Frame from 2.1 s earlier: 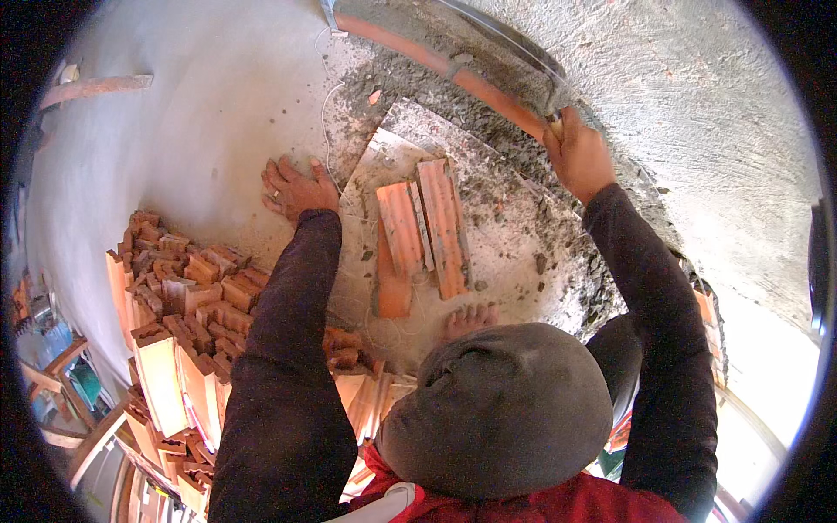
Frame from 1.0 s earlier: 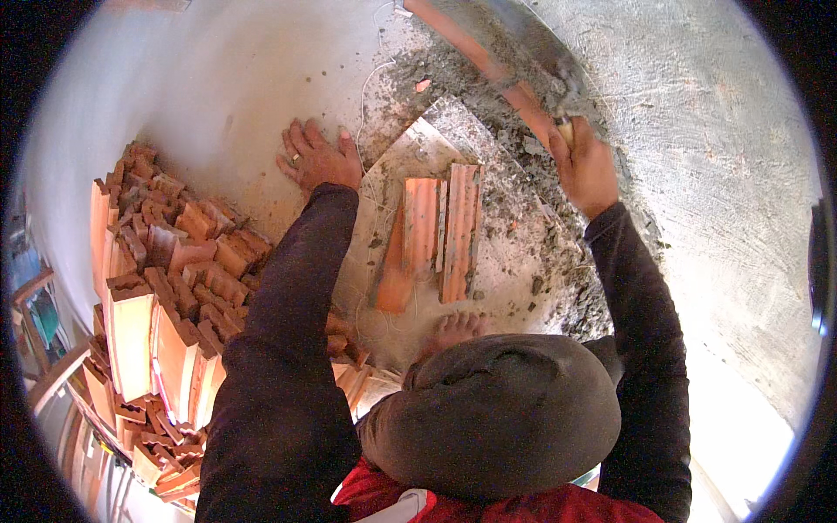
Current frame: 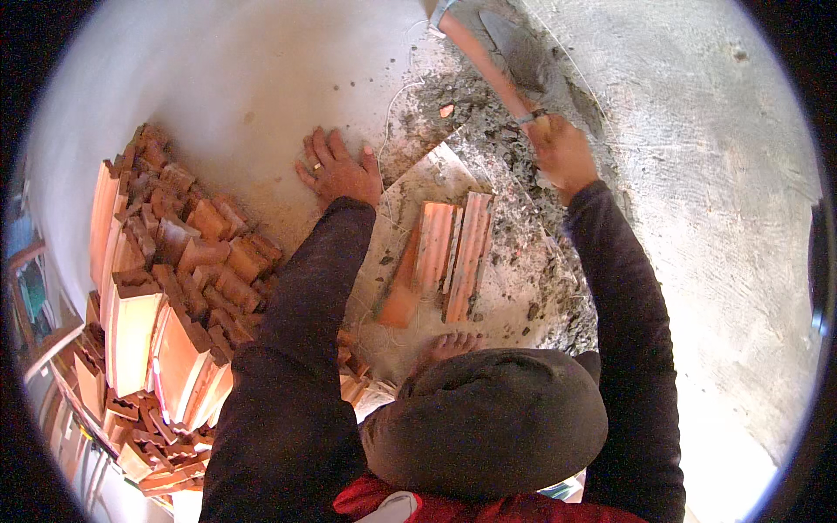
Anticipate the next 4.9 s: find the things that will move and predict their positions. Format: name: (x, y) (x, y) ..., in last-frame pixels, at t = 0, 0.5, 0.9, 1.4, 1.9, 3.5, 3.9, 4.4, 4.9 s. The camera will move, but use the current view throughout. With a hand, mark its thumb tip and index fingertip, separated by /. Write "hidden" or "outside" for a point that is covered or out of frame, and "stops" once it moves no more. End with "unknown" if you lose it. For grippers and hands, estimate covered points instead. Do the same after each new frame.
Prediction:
pointed masonry trowel with wooden handle: (534, 78) (520, 69) (529, 56) (521, 52) (516, 56) (531, 83) (538, 82) (505, 69) (546, 134)
right hand: (523, 130)/(540, 131) (518, 117)/(531, 119) (520, 108)/(534, 114) (520, 112)/(529, 119) (517, 111)/(526, 113) (546, 137)/(554, 138) (545, 142)/(550, 147) (517, 110)/(524, 118) (546, 183)/(550, 181)

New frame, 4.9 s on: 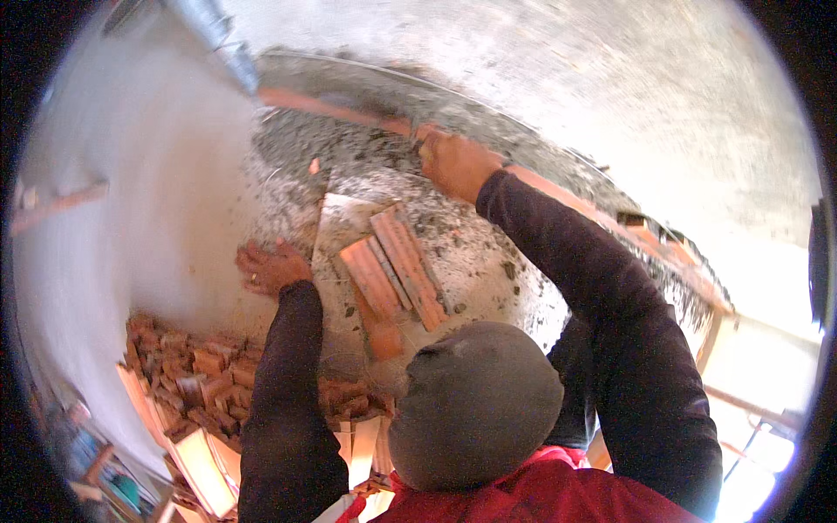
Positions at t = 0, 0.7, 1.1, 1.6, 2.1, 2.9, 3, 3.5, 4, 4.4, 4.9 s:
pointed masonry trowel with wooden handle: (405, 120) (560, 190) (573, 199) (585, 188) (583, 190) (581, 179) (571, 178) (561, 176) (561, 173) (558, 165) (508, 221)
left hand: (279, 242)/(251, 244) (264, 235)/(238, 240) (257, 236)/(230, 240) (255, 232)/(228, 239) (255, 234)/(229, 237) stops
right hand: (433, 162)/(440, 155) (569, 228)/(574, 223) (587, 236)/(591, 229) (603, 232)/(606, 226) (596, 233)/(600, 228) (588, 221)/(590, 213) (584, 220)/(586, 211) (577, 214)/(579, 205) (577, 214)/(579, 209) (573, 213)/(575, 207) (520, 242)/(523, 253)

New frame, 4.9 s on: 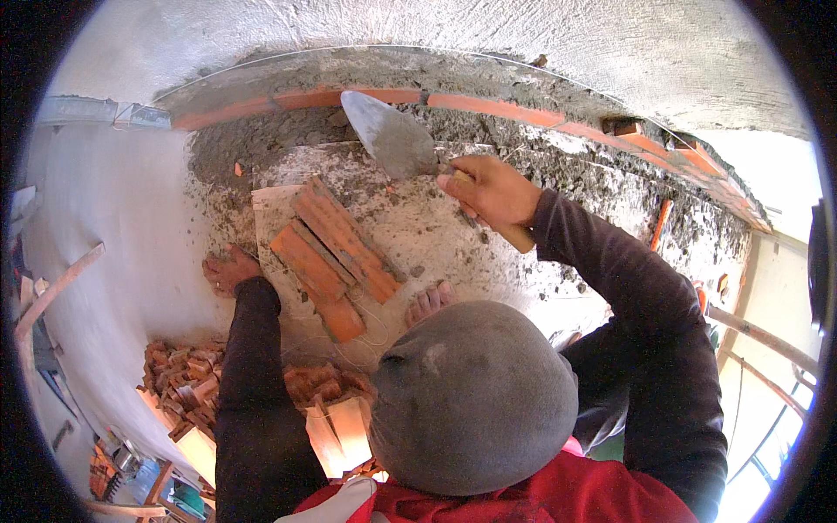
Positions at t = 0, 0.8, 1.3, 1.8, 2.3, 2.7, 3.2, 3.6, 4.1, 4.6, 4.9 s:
pointed masonry trowel with wooden handle: (426, 160) (491, 172) (515, 182) (516, 183) (521, 183) (505, 177) (536, 185) (592, 205) (625, 199) (631, 194) (580, 176)
right hand: (446, 180)/(460, 192) (509, 187)/(513, 212) (531, 191)/(528, 217) (528, 191)/(523, 219) (536, 191)/(532, 218) (520, 182)/(516, 210) (556, 190)/(550, 215) (578, 237)/(574, 235) (604, 223)/(606, 220) (607, 221)/(612, 218) (556, 217)/(577, 206)

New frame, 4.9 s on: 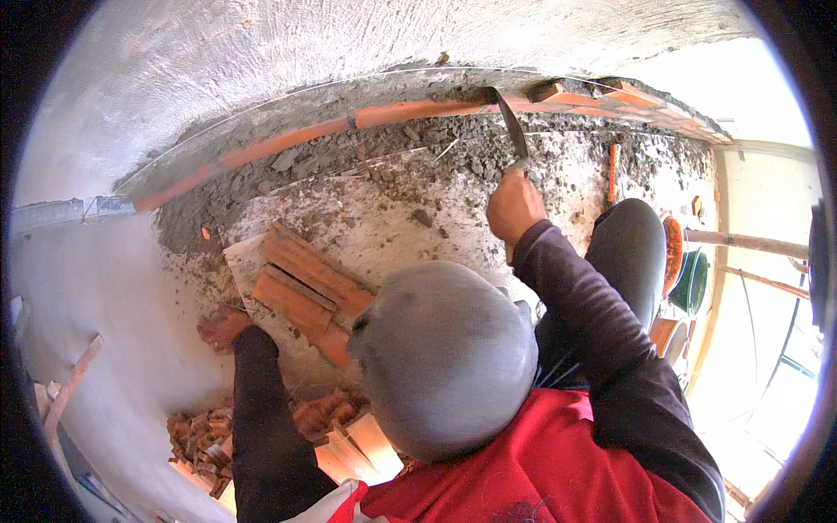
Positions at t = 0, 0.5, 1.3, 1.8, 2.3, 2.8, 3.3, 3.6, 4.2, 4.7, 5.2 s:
pointed masonry trowel with wooden handle: (521, 152) (478, 164) (483, 145) (369, 131) (397, 145) (436, 134) (478, 130) (528, 120) (545, 204) (702, 277) (683, 279)
left hand: (220, 298)/(204, 319) (226, 298)/(210, 314) (204, 182)/(192, 187) (268, 177)/(250, 174) (350, 204)/(336, 196) (371, 211)/(365, 195) (440, 313)/(465, 304) (490, 343)/(503, 313) (445, 385)/(441, 345) (606, 231)/(575, 207) (603, 193)/(576, 189)
right hand: (508, 196)/(526, 179) (475, 213)/(479, 196) (519, 178)/(514, 162) (401, 164)/(397, 149) (445, 156)/(434, 147) (480, 153)/(470, 146) (518, 153)/(510, 144) (556, 150)/(545, 138) (578, 231)/(573, 223) (704, 314)/(706, 300) (691, 300)/(688, 305)

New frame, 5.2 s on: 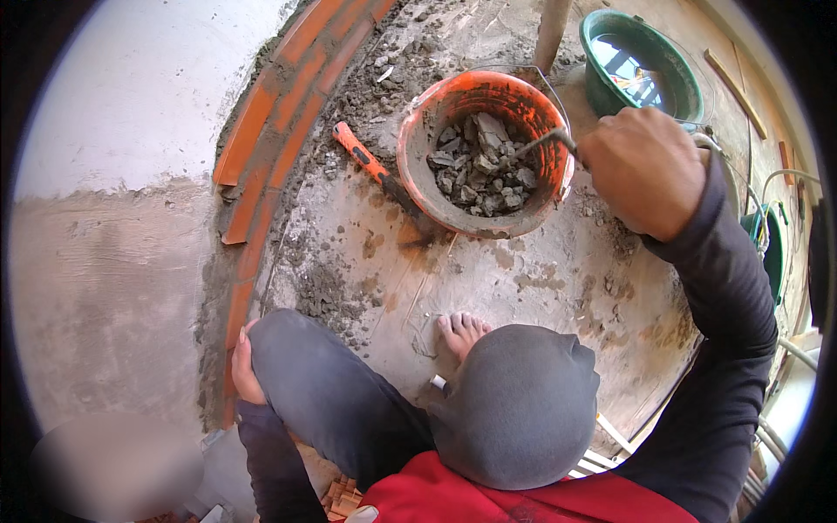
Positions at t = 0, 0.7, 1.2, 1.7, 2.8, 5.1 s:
pointed masonry trowel with wooden handle: (555, 136) (557, 166) stops
wide paintbrush with red-tipped wooden handle: (638, 86) (623, 79) (682, 52) (541, 142) (721, 54) (664, 41)
left hand: (238, 334)/(258, 319) (234, 363)/(252, 344) (242, 348)/(255, 333) (253, 338)/(263, 330) (250, 358)/(258, 349) (233, 395)/(254, 368)
right hand: (586, 163)/(596, 171) (638, 86)/(626, 74) (707, 48)/(700, 34) (562, 128)/(567, 121) (757, 76)/(747, 58) (681, 45)/(674, 42)

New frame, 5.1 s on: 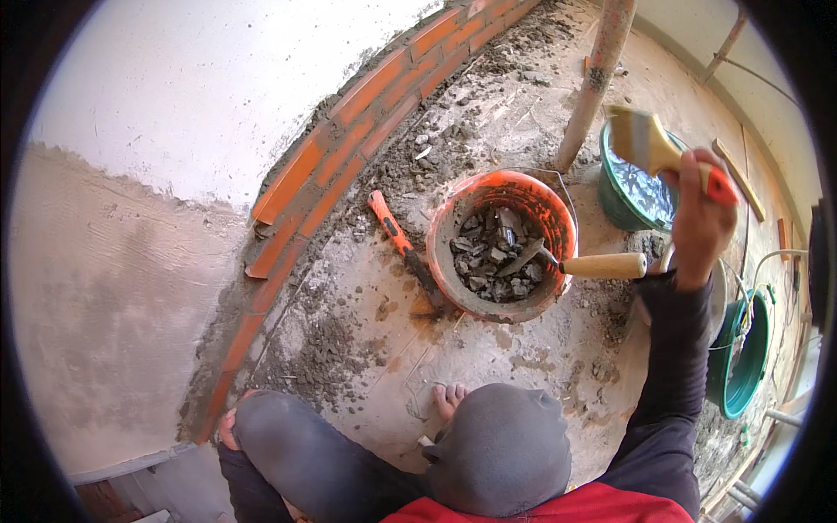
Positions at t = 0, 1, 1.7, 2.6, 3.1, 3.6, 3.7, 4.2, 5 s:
pointed masonry trowel with wooden handle: (560, 264) (560, 264) (560, 264) (535, 252) (344, 320) (336, 340) (335, 337) (309, 330) (289, 339)
wide paintbrush with red-tipped wooden handle: (667, 156) (570, 215) (673, 175) (547, 206) hidden hidden hidden hidden hidden
orange mortar bucket with wire handle: (502, 246) (502, 246) (502, 246) (422, 286) (318, 337) (327, 347) (322, 351) (288, 365) (285, 363)
left hand: (226, 416)/(251, 396) (258, 365)/(262, 365) (409, 270)/(400, 266) (390, 276)/(398, 278) (281, 348)/(292, 358) (289, 337)/(294, 319) (286, 340)/(291, 321) (266, 372)/(270, 369) (252, 369)/(262, 359)
right hand: (680, 160)/(675, 157) (581, 218)/(583, 213) (677, 160)/(683, 154) (591, 321)/(592, 302) (373, 335)/(380, 329) (363, 353)/(372, 350) (364, 346)/(373, 340) (340, 344)/(341, 336) (320, 350)/(328, 345)

